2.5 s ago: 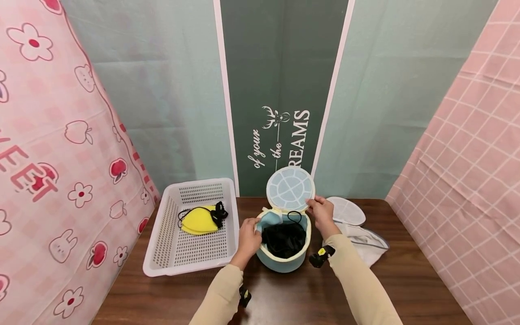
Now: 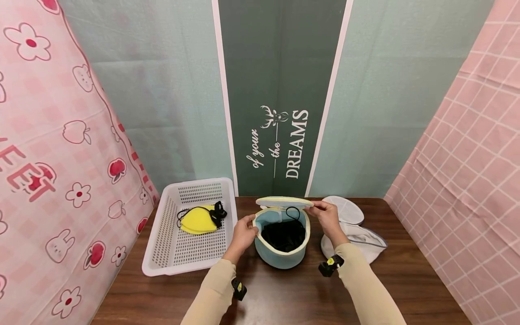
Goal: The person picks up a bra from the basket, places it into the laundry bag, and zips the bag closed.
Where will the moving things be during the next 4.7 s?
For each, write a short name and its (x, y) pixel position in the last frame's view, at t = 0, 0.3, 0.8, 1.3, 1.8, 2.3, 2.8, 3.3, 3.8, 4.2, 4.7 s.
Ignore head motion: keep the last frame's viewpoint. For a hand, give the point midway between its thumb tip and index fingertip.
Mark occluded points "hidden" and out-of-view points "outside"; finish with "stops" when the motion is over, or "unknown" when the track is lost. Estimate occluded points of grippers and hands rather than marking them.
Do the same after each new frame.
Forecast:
left hand: (260, 224) (260, 223) (258, 223) (258, 221) (260, 223) (260, 224) (260, 225) (260, 224) (261, 224) (261, 219) (263, 213)
right hand: (314, 207) (316, 208) (316, 211) (313, 216) (312, 217) (314, 217) (308, 210) (307, 215) stops

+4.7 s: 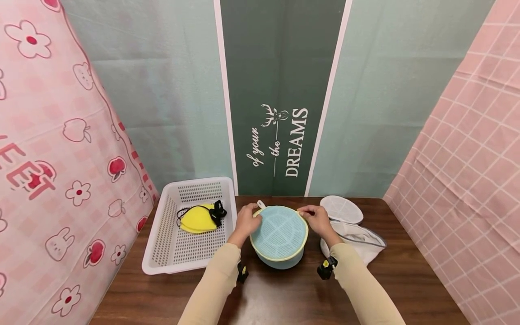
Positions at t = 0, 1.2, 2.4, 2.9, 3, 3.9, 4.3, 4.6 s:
left hand: (263, 212) (272, 217) (260, 213) (256, 216) (255, 216) (262, 214) (276, 210) (282, 211)

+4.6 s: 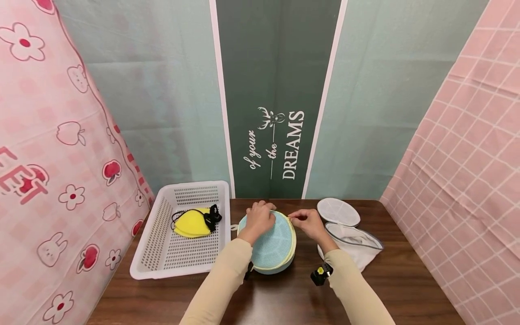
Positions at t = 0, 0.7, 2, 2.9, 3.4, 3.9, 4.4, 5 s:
left hand: (279, 214) (281, 220) (258, 215) (259, 218) (260, 213) (279, 210) (290, 219) (288, 218)
right hand: (296, 221) (295, 220) (306, 222) (308, 222) (306, 223) (301, 222) stops

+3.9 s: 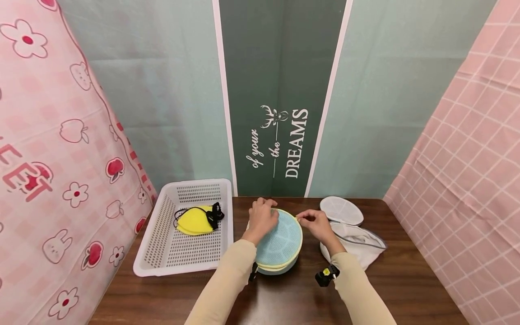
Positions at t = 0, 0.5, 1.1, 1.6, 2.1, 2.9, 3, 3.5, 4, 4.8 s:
left hand: (282, 209) (292, 218) (291, 217) (287, 217) (268, 211) (260, 213) (259, 214) (267, 210) (288, 212) (292, 219)

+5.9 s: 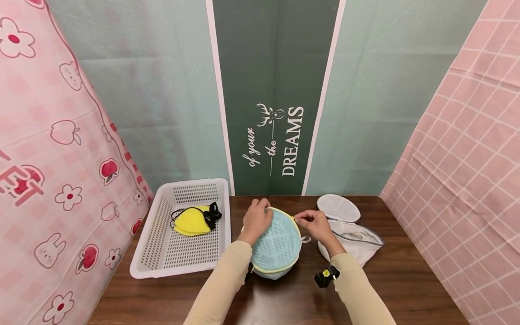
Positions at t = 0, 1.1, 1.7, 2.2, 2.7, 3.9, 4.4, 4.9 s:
blue mesh laundry bag with yellow trim: (274, 243) (268, 236) stops
left hand: (274, 211) (253, 209) (250, 211) (244, 210) (231, 214) (204, 227) (197, 226) (199, 223)
right hand: (302, 221) (299, 217) (296, 220) (304, 222) (319, 223) (345, 229) (354, 228) (361, 229)

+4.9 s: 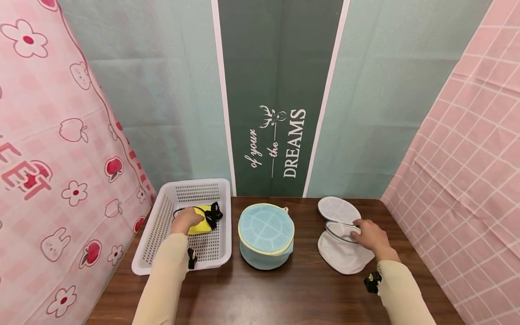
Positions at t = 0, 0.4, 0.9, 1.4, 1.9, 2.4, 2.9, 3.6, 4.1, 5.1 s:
white mesh laundry bag with gray trim: (343, 237) (343, 237) (344, 237) (343, 238) (340, 238) (337, 237) (335, 237) (332, 236) stops
right hand: (361, 232) (368, 229) (381, 232) (380, 245) (378, 242) (373, 229) (368, 225) (366, 226) (365, 227) (360, 228)

